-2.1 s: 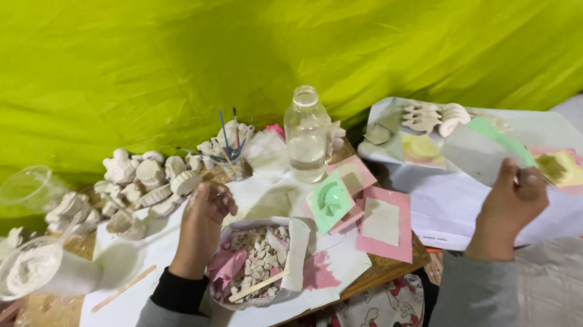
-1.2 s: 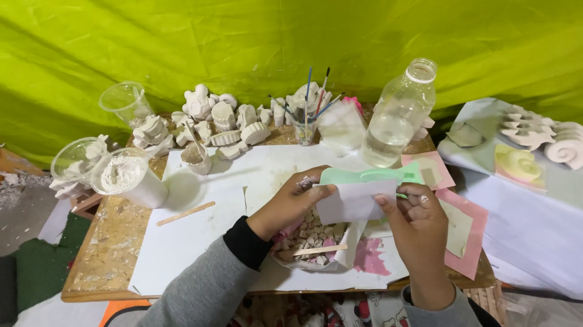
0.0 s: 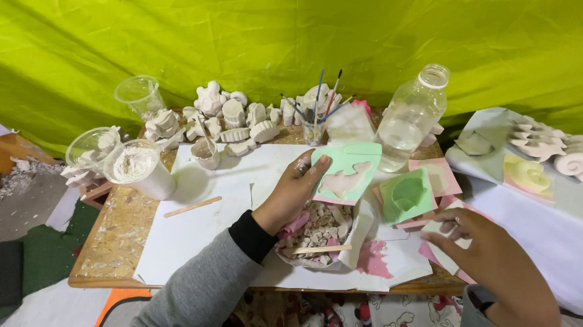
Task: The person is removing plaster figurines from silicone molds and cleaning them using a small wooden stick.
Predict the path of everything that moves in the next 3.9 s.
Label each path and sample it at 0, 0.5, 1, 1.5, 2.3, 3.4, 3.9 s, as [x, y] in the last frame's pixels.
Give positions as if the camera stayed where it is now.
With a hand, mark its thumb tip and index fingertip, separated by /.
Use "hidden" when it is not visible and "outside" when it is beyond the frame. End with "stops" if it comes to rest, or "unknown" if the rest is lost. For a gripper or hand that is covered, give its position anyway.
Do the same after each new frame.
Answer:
green silicone dolphin mold: [347, 171] [360, 188] [364, 191] [359, 191] [351, 192] stops
plaster dolphin figurine: [344, 181] [357, 197] [359, 200] [359, 201] [351, 201] [363, 191] [361, 192]
left hand: [327, 157]/[334, 160] [339, 173]/[335, 184] [340, 174]/[343, 183] [346, 178]/[345, 177] [347, 182]/[340, 175] [351, 195]/[342, 168] [350, 192]/[342, 167]
right hand: [426, 236]/[429, 226] [385, 195]/[394, 215] [392, 200]/[394, 213] [392, 197]/[390, 209] [370, 202]/[379, 207] [353, 208]/[374, 181] [353, 208]/[376, 181]

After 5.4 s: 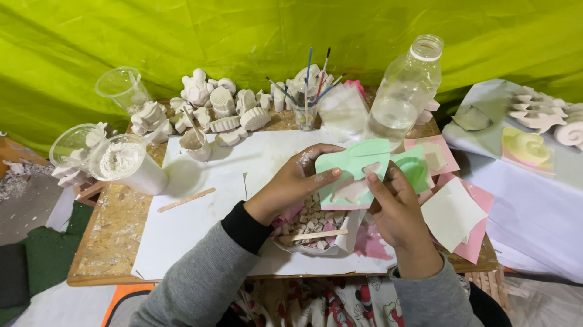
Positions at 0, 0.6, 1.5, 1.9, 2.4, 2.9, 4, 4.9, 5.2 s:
green silicone dolphin mold: [353, 174] [357, 153] outside outside outside outside outside stops
plaster dolphin figurine: [355, 186] [350, 162] outside outside outside outside outside stops
left hand: [340, 171]/[343, 151] [317, 144]/[322, 147] [300, 133]/[318, 139] [303, 136]/[318, 141] [309, 139]/[322, 143] [309, 139]/[322, 144] [305, 141]/[318, 146] [311, 143]/[323, 149] [321, 149]/[342, 155]
right hand: [373, 177]/[371, 166] [374, 198]/[376, 170] outside outside outside outside outside outside outside

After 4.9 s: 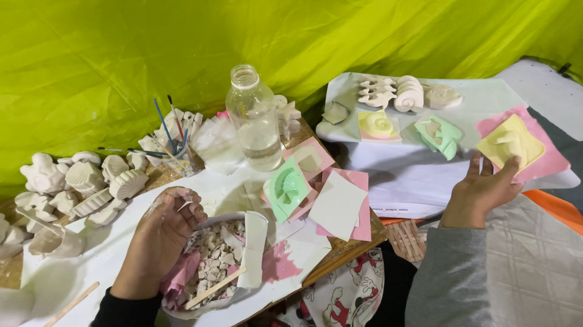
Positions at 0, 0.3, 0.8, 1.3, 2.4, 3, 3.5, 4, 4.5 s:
yellow silicone mold: [510, 144] [463, 116] [240, 210] [226, 216] [248, 213] [502, 142] [487, 135] [480, 137] [480, 137]
stained pink sheet: [525, 145] [479, 112] [192, 248] [177, 241] [235, 202] [509, 144] [494, 135] [488, 140] [488, 140]
left hand: [170, 199]/[188, 200] [176, 205]/[204, 200] [169, 220]/[237, 208] [160, 217]/[232, 203] [148, 225]/[232, 205] [137, 195]/[187, 182] [143, 197]/[189, 185] [136, 200]/[179, 188] [141, 201]/[180, 189]
right hand: [518, 159]/[516, 167] [459, 138]/[490, 134] [261, 241]/[231, 244] [252, 248]/[236, 242] [271, 230]/[271, 205] [515, 152]/[520, 162] [491, 145]/[490, 137] [451, 137]/[453, 153] [448, 151]/[454, 151]

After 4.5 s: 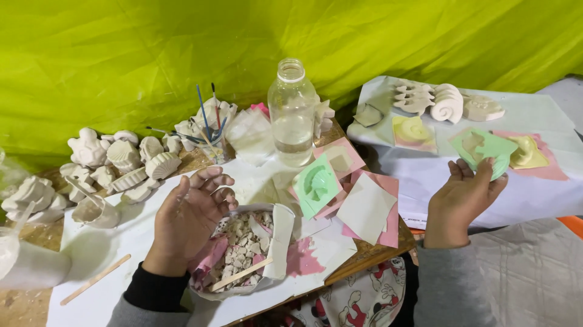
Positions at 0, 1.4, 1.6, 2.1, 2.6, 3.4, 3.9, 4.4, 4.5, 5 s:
green silicone dolphin mold: [483, 151] [264, 192] [264, 193] [266, 197] [266, 205] [264, 208] [252, 219] [256, 225] [257, 224] [260, 226]
plaster dolphin figurine: [473, 144] [256, 195] [256, 197] [257, 200] [258, 208] [258, 211] [244, 223] [248, 227] [249, 227] [252, 226]
left hand: [184, 180]/[219, 173] [231, 201]/[234, 206] [234, 205]/[235, 208] [232, 202]/[234, 205] [229, 202]/[235, 211] [231, 205]/[235, 214] [226, 199]/[230, 208] [232, 200]/[234, 206] [232, 200]/[234, 206] [234, 196]/[235, 201]
right hand: [490, 162]/[496, 163] [296, 192]/[297, 198] [294, 193]/[298, 198] [291, 203]/[295, 196] [292, 195]/[293, 193] [287, 195]/[292, 199] [268, 199]/[274, 203] [266, 199]/[270, 203] [268, 200]/[271, 204] [272, 199]/[278, 205]

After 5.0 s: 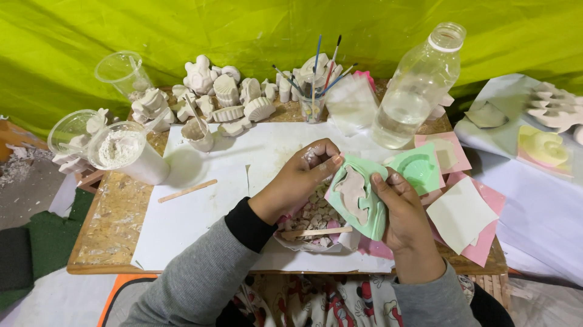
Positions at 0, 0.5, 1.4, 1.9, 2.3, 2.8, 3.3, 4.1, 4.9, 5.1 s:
green silicone dolphin mold: [359, 195] [358, 196] [354, 196] [352, 193] [364, 179] [361, 178] [360, 171] stops
plaster dolphin figurine: [353, 193] [352, 193] [347, 187] [345, 182] [346, 162] [344, 159] [338, 154] [348, 164] stops
left hand: [340, 158]/[339, 163] [338, 156]/[339, 164] [337, 156]/[339, 163] [336, 152]/[340, 161] [354, 172]/[345, 145] [350, 166]/[340, 150] [343, 159]/[331, 145] [338, 154]/[335, 137] [338, 157]/[340, 145] [339, 158]/[344, 144]
right hand: [374, 174]/[377, 181] [376, 174]/[378, 180] [373, 177]/[373, 183] [365, 172]/[366, 175] [377, 174]/[386, 177] [376, 176]/[388, 178] [338, 189]/[354, 176] [362, 178]/[362, 168] [363, 180]/[371, 166] [362, 179]/[370, 165]

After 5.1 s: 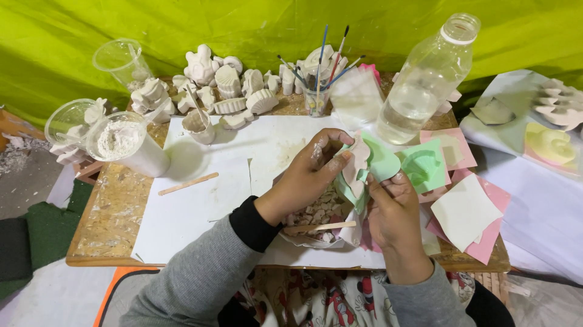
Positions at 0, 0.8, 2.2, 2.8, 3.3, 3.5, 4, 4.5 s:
green silicone dolphin mold: [368, 166] [371, 167] [359, 169] [352, 173] stops
plaster dolphin figurine: [355, 163] [345, 157] [319, 135] [324, 137] [315, 134] stops
left hand: [345, 153]/[350, 139] [331, 139]/[348, 137] [339, 155]/[326, 131] [342, 163]/[333, 131] [339, 151]/[328, 129] [341, 153]/[330, 130] stops
right hand: [367, 175]/[376, 160] [376, 183]/[386, 168] [353, 181]/[367, 166] [349, 190]/[356, 179] [342, 203]/[361, 175] [345, 202]/[358, 179] [341, 199]/[341, 176] [344, 209]/[350, 181]

